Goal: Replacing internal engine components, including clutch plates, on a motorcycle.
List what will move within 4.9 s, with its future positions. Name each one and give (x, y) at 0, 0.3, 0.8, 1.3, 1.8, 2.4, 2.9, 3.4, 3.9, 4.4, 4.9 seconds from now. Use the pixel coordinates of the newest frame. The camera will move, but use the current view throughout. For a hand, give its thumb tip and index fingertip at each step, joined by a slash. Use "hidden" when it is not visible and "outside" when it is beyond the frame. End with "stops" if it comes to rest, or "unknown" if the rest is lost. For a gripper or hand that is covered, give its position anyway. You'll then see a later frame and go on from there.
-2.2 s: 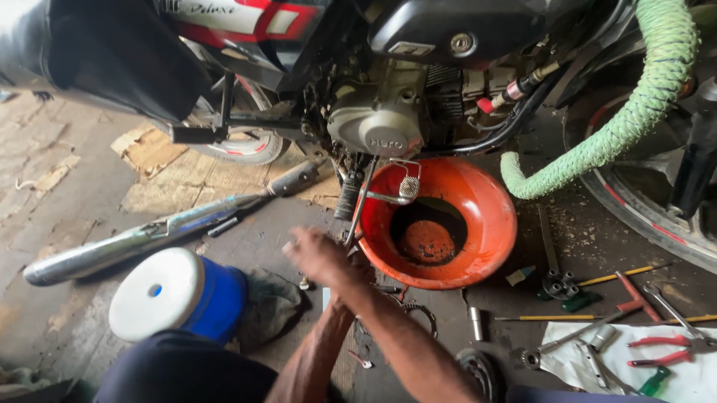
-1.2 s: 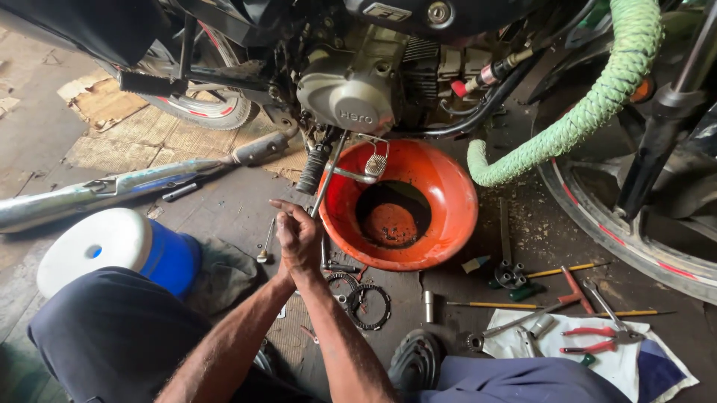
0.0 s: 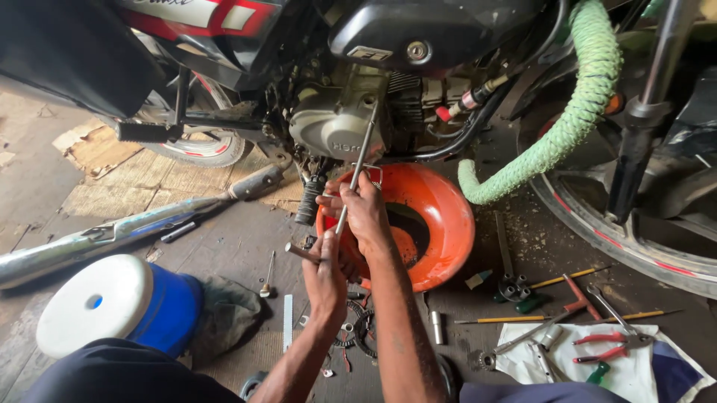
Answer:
metal T-handle socket wrench: (354, 182) (350, 169) (344, 170) (353, 172) (369, 168) (370, 171) (373, 171) (372, 173) (369, 176) (372, 173) (374, 168)
left hand: (328, 232)/(342, 243) (325, 218)/(333, 234) (320, 223)/(335, 226) (333, 226)/(339, 219) (309, 247)/(272, 232) (379, 301)/(371, 263) (356, 285)/(333, 248) (366, 303)/(357, 252) (370, 300)/(339, 250) (375, 313)/(370, 248) (351, 242)/(318, 217)
right hand: (343, 181)/(339, 178) (341, 171)/(336, 160) (334, 175)/(336, 166) (327, 195)/(325, 193) (356, 177)/(351, 178) (352, 177)/(352, 180) (359, 176)/(358, 174) (356, 171)/(357, 172) (355, 172)/(357, 175) (360, 171)/(360, 169) (361, 165)/(361, 163)

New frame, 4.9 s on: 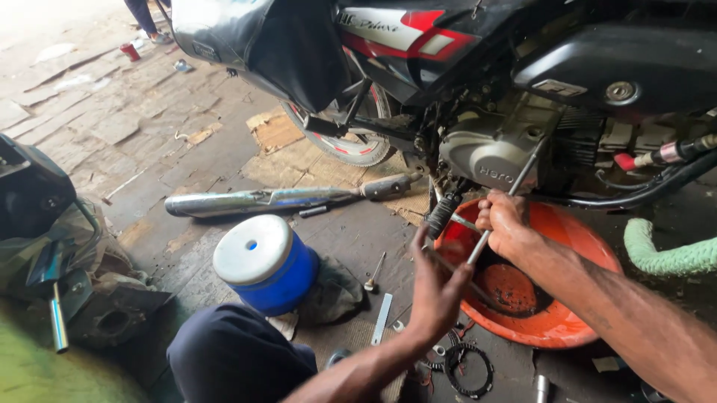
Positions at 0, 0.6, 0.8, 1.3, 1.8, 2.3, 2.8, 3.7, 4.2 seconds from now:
metal T-handle socket wrench: (506, 201) (506, 201) (503, 203) (497, 203) (494, 200) (484, 204) (488, 204) (484, 211) (491, 210)
left hand: (465, 264)/(439, 230) (475, 267)/(468, 226) (459, 266)/(433, 225) (484, 265)/(494, 231) (437, 261)/(415, 228) (442, 262)/(426, 244) (443, 267)/(450, 253) (444, 257)/(468, 271) (442, 264)/(456, 255)
right hand: (489, 196)/(489, 194) (495, 185)/(494, 188) (496, 181)/(494, 184) (479, 208)/(473, 193) (450, 219)/(446, 208) (455, 211)/(446, 205) (461, 215)/(447, 208) (458, 219)/(448, 206) (459, 222)/(450, 213)

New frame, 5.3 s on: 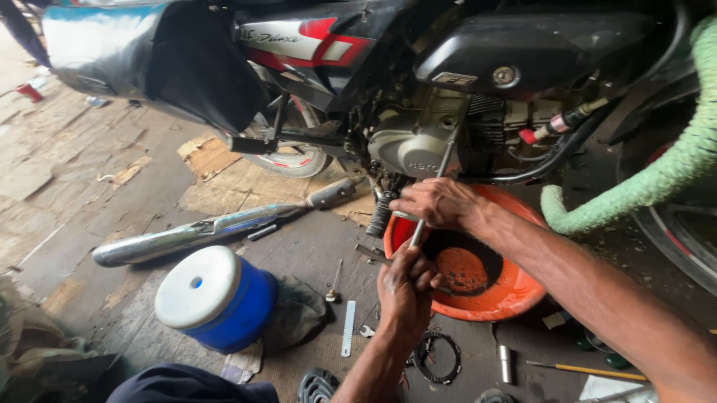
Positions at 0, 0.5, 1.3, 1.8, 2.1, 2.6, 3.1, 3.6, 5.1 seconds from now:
metal T-handle socket wrench: (434, 193) (417, 194) (414, 185) (413, 187) (417, 193) (404, 250) (405, 238) (410, 238) (412, 236)
left hand: (411, 247)/(421, 238) (405, 230)/(404, 244) (353, 254)/(359, 255) (380, 244)/(388, 240) (391, 255)/(403, 252) (375, 312)/(385, 296) (371, 288)/(380, 271) (385, 285)/(394, 273) (382, 309)/(379, 284)
right hand: (407, 209)/(394, 204) (360, 227)/(341, 213) (328, 230)/(335, 193) (343, 224)/(345, 199) (352, 212)/(350, 201) (376, 255)/(390, 251) (373, 250)/(388, 248) (380, 249)/(397, 246) (395, 264)/(395, 262)

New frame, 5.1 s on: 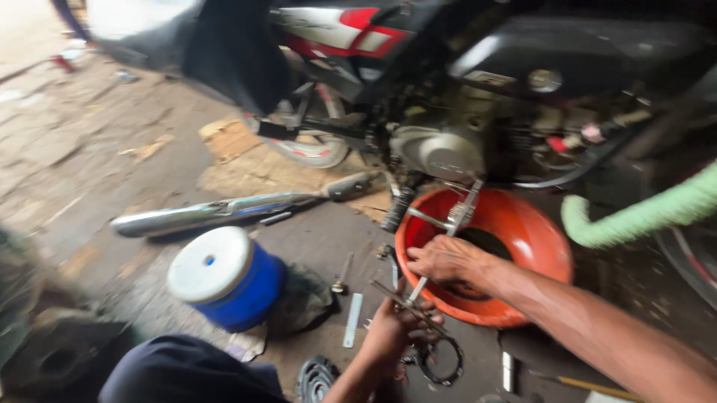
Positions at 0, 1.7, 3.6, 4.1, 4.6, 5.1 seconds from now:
left hand: (407, 314)/(405, 288) (394, 296)/(409, 273) (407, 313)/(404, 296) (431, 312)/(428, 286) (397, 313)/(403, 280) (401, 314)/(376, 284)
right hand: (423, 269)/(423, 267) (424, 256)/(429, 254) (436, 247)/(432, 246) (440, 244)/(440, 244) stops

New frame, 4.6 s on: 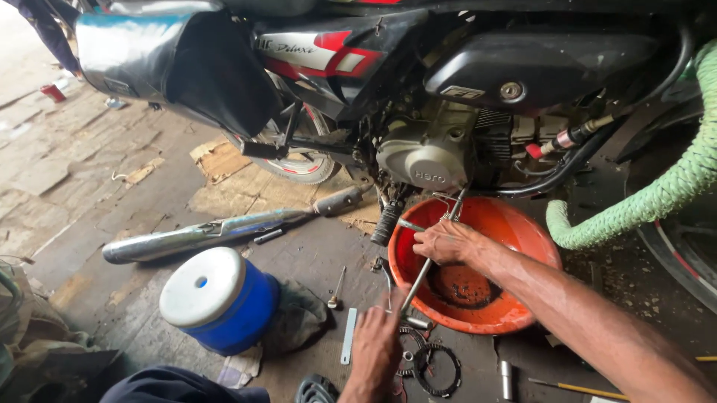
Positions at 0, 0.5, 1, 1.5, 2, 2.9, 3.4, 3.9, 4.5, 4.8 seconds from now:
left hand: (387, 320)/(390, 286) (391, 320)/(363, 291) (386, 329)/(379, 321) (398, 316)/(366, 281) (389, 317)/(387, 303) (391, 307)/(406, 311) (402, 294)/(418, 290) (396, 306)/(395, 302) (405, 285)/(402, 270) (402, 289)/(411, 295)
right hand: (425, 248)/(430, 249) (424, 247)/(430, 250) (425, 248)/(429, 250) (425, 244)/(429, 248) (410, 271)/(410, 270) (414, 265)/(412, 266) (416, 265)/(417, 265) (354, 298)/(345, 291) (446, 230)/(454, 219) (429, 251)/(426, 242)

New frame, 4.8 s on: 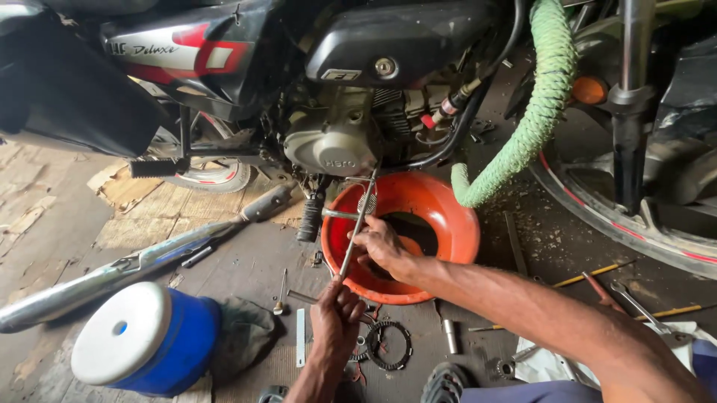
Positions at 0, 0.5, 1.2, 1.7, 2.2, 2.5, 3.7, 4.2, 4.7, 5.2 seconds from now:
metal T-handle socket wrench: (354, 237) (361, 240) (368, 233) (364, 234) (362, 234) (361, 232) (349, 250) (337, 246) (347, 240) (358, 242)
left hand: (335, 278)/(346, 281) (344, 279)/(359, 268) (359, 288)/(365, 289) (351, 290)/(359, 286) (347, 289)/(352, 279) (340, 288)/(350, 278) (329, 316)/(334, 302) (322, 297)/(331, 286) (336, 278)/(349, 270) (354, 298)/(349, 275)
right hand: (355, 234)/(352, 226) (357, 236)/(361, 231) (336, 251)/(349, 244) (305, 282)/(306, 304) (309, 281)/(311, 296) (307, 279)/(311, 293) (342, 267)/(347, 260) (329, 262)/(335, 252) (344, 241)/(351, 236) (355, 244)/(357, 241)

